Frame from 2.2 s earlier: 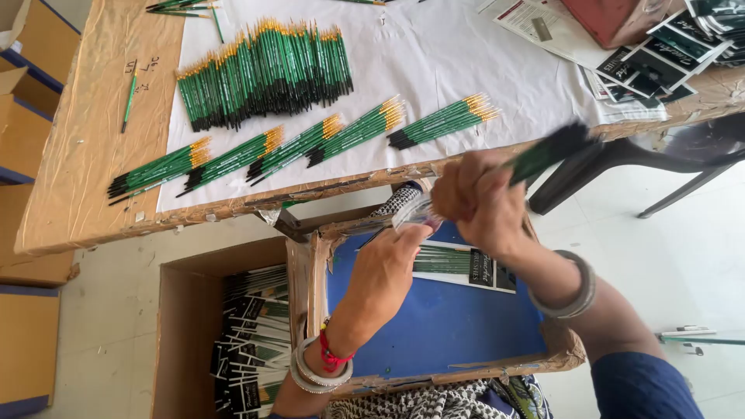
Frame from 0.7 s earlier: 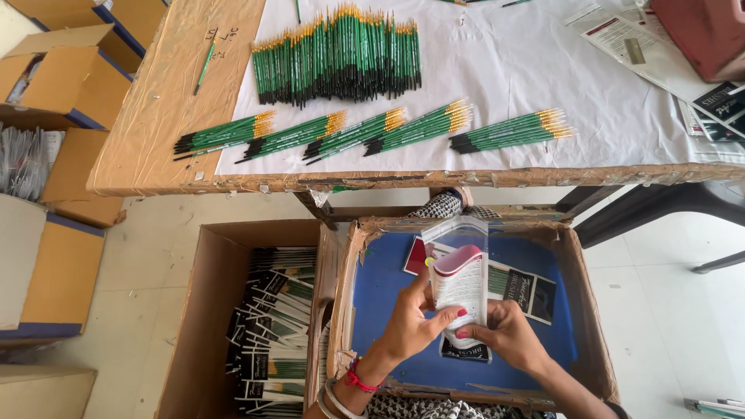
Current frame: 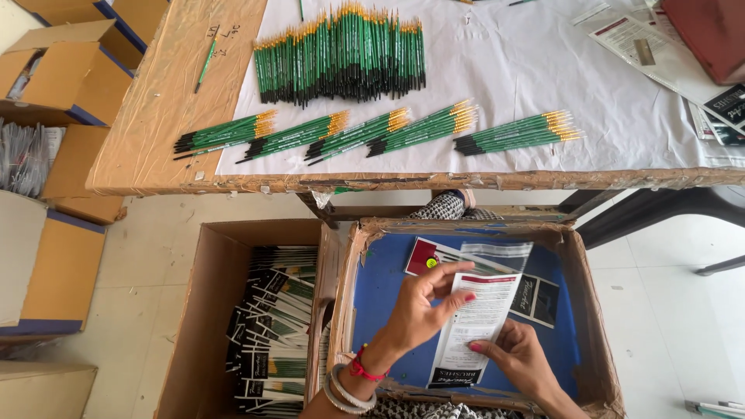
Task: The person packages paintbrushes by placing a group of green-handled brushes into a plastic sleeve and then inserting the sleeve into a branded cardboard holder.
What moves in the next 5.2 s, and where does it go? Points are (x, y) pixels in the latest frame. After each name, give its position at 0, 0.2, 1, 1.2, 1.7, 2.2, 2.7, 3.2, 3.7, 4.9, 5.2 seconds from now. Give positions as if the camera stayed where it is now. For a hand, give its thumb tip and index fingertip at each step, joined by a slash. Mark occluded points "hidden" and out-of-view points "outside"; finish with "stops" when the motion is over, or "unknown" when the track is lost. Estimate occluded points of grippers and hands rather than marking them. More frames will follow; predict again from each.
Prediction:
printed plastic brush sleeve: (474, 320) (467, 313) (483, 325) (461, 316) (458, 315) (460, 317) (456, 324) (495, 278) (505, 271) stops
small stack of printed sleeves: hidden hidden hidden hidden hidden hidden hidden hidden hidden outside (647, 262)
left hand: (472, 295)/(475, 270) (466, 277)/(472, 272) (473, 302)/(484, 282) (448, 289)/(459, 271) (436, 281)/(437, 273) (428, 293)/(437, 287) (426, 294)/(423, 291) (424, 264)/(433, 265) (667, 185)/(689, 181) (682, 158)/(706, 125) (555, 306)/(589, 285)
right hand: (475, 346)/(473, 335) (493, 312)/(511, 272) (557, 261)/(556, 249) (642, 257)/(623, 242) (492, 277)/(488, 275) (508, 287)/(492, 288) (469, 321)/(469, 319) (564, 269)/(567, 239) outside outside (662, 250)/(646, 220)

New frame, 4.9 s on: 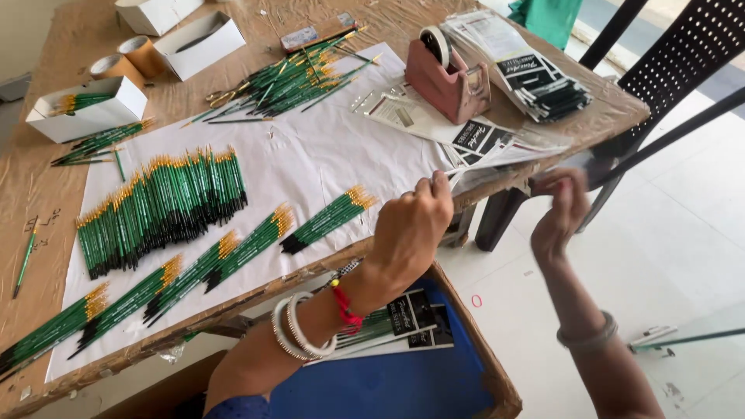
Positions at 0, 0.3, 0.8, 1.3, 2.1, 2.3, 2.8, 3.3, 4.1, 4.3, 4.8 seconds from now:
small stack of printed sleeves: (495, 161) (456, 283) (349, 369) (337, 395) (216, 400) (227, 391) (244, 388) outside (318, 403) (333, 409) outside
left hand: (435, 196)/(435, 169) (410, 354)/(420, 325) (312, 372)/(277, 332) (330, 378)/(326, 360) outside/(213, 354) outside/(190, 353) (295, 397)/(278, 345) (303, 372)/(275, 337) (321, 387)/(303, 363) (340, 402)/(325, 375) outside
right hand: (567, 181)/(544, 182) (462, 268)/(450, 245) (372, 405)/(361, 383) (353, 408)/(345, 368) (357, 385)/(350, 351) (378, 340)/(355, 338) (332, 370)/(346, 315) (344, 395)/(343, 385) (339, 389)/(334, 367) (355, 346)/(359, 358) (310, 373)/(315, 369)

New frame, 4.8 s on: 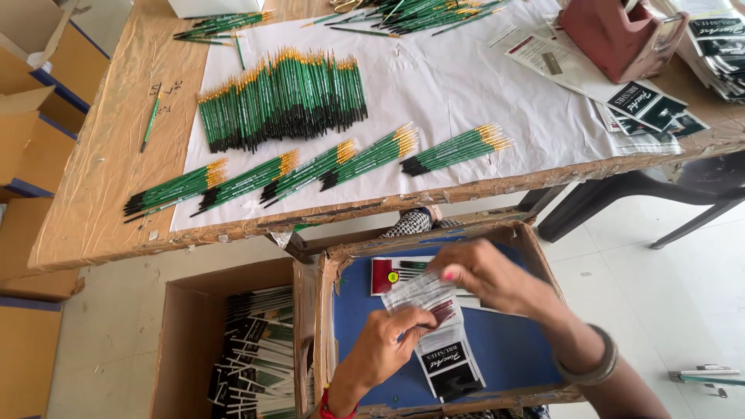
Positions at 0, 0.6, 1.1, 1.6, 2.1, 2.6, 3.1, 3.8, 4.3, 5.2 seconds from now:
bunch of green paintbrushes: (454, 150) (466, 158) (562, 136) (446, 227) hidden hidden hidden hidden hidden hidden
small stack of printed sleeves: (436, 332) (425, 329) (421, 319) (417, 294) (401, 256) (398, 283) (398, 270) (426, 269) (399, 274) (390, 289)
printed plastic brush sleeve: hidden hidden hidden (434, 312) (417, 288) (438, 298) (433, 330) (447, 320) (431, 326) (427, 324)
left hand: (432, 330)/(431, 320) (424, 326)/(425, 307) (422, 303)/(421, 277) (425, 290)/(422, 280) (410, 280)/(408, 277) (400, 288)/(371, 239) (408, 276)/(420, 262) (446, 308)/(451, 285) (413, 294)/(419, 272) (410, 310)/(403, 300)
right hand: (444, 272)/(435, 274) (464, 167)/(460, 155) (531, 138)/(526, 173) (423, 209)/(425, 220) (478, 261)/(474, 222) (436, 318)/(430, 311) (465, 297)/(465, 305) (473, 266)/(465, 259) (457, 287)/(452, 276) (449, 304)/(454, 287)

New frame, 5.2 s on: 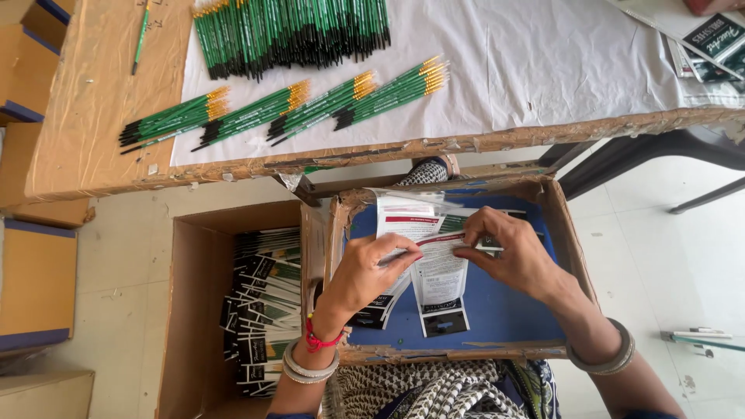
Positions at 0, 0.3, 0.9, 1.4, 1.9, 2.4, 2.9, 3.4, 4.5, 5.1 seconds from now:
bunch of green paintbrushes: (391, 95) (391, 95) (391, 95) (391, 95) (391, 95) (403, 109) (565, 43) (485, 175) (566, 32) (478, 180)
small stack of printed sleeves: (402, 239) (396, 218) (396, 209) (403, 233) (402, 277) (401, 272) (403, 235) (418, 177) (408, 185) (422, 180)
printed plastic brush sleeve: (441, 279) (435, 257) (479, 276) stops
left hand: (421, 263)/(414, 252) (410, 249)/(404, 241) (409, 228)/(405, 205) (418, 271)/(410, 245) (382, 273)/(371, 267) (388, 274)/(379, 264) (407, 255)/(398, 240) (430, 223)/(441, 198) (409, 220)/(411, 198) (432, 211)/(428, 195)
right hand: (462, 259)/(469, 241) (448, 274)/(445, 243) (427, 251)/(437, 194) (424, 208)/(432, 223) (419, 178)/(422, 184) (401, 125)/(402, 101) (530, 48)/(525, 79) (439, 167)/(443, 189) (549, 2)/(537, 59) (470, 64)/(447, 106)

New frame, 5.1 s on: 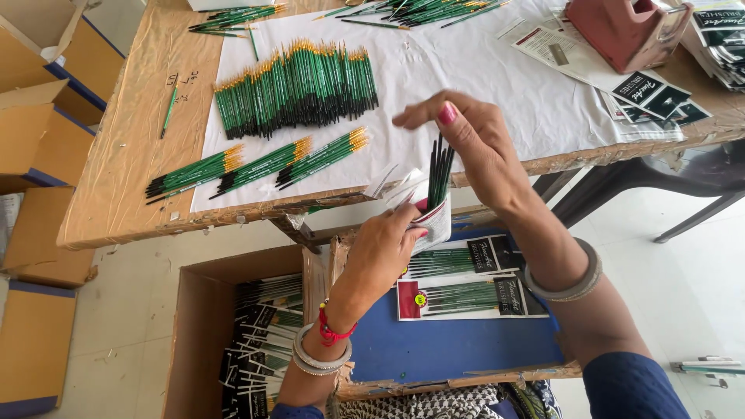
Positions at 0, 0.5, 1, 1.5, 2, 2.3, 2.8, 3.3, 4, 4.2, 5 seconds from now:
bunch of green paintbrushes: (439, 180) hidden hidden hidden hidden hidden hidden hidden hidden hidden (506, 257)
small stack of printed sleeves: (410, 204) (410, 199) (396, 226) (345, 195) (396, 221) (395, 210) (402, 215) (393, 212) (410, 221) (408, 206) (412, 212)
printed plastic brush sleeve: (432, 223) (447, 222) (472, 238) (453, 302) (438, 265) (441, 239) (451, 236) (448, 241) (449, 275) (445, 240) (522, 261)
left hand: (420, 229)/(416, 215) (425, 220)/(413, 211) (392, 229)/(358, 166) (363, 214)/(365, 196) (414, 234)/(421, 224) (422, 238)/(423, 221) (428, 251)/(432, 225) (418, 235)/(421, 220) (412, 260)/(422, 255) (425, 247)/(420, 238) (429, 230)/(415, 200)
right hand: (430, 105)/(418, 136) (439, 258)/(435, 230) (469, 250)/(461, 245) (470, 301)/(468, 282) (475, 242)/(483, 218) (430, 240)/(418, 213) (560, 178)/(554, 175) (477, 226)/(475, 224) (500, 248)/(483, 247) (469, 242)/(473, 230) (439, 268)/(447, 208)

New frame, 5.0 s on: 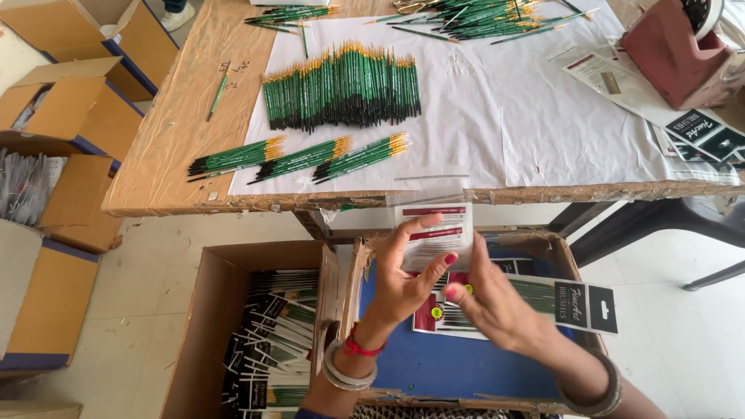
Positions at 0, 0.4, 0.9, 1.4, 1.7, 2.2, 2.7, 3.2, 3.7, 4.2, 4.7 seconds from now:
bunch of green paintbrushes: (361, 157) (361, 157) (361, 157) (372, 162) (434, 127) (604, 182) (533, 231) hidden hidden hidden hidden
small stack of printed sleeves: (433, 233) (434, 258) (420, 280) (423, 278) (412, 277) (455, 209) (457, 213) (478, 212) (440, 223) (435, 224) (434, 224)
printed plastic brush sleeve: hidden hidden hidden hidden hidden hidden (484, 248) (497, 248) (487, 279) (474, 286) (445, 256)
left hand: (449, 254)/(438, 222) (450, 294)/(443, 262) (435, 316)/(435, 308) (431, 311)/(431, 298) (426, 312)/(426, 301) (466, 259)/(471, 232) (487, 263)/(476, 255) (489, 260)/(474, 257) (454, 278)/(449, 243) (451, 249)/(457, 236) (453, 255)/(456, 231)
right hand: (455, 294)/(470, 233) (457, 244)/(466, 264) (391, 168)/(382, 136) (384, 170)/(381, 163) (430, 141)/(442, 128) (603, 166)/(564, 217) (520, 191)/(515, 205) (504, 265)/(520, 228) (490, 298)/(486, 284) (491, 281)/(479, 298) (461, 252)/(458, 225)

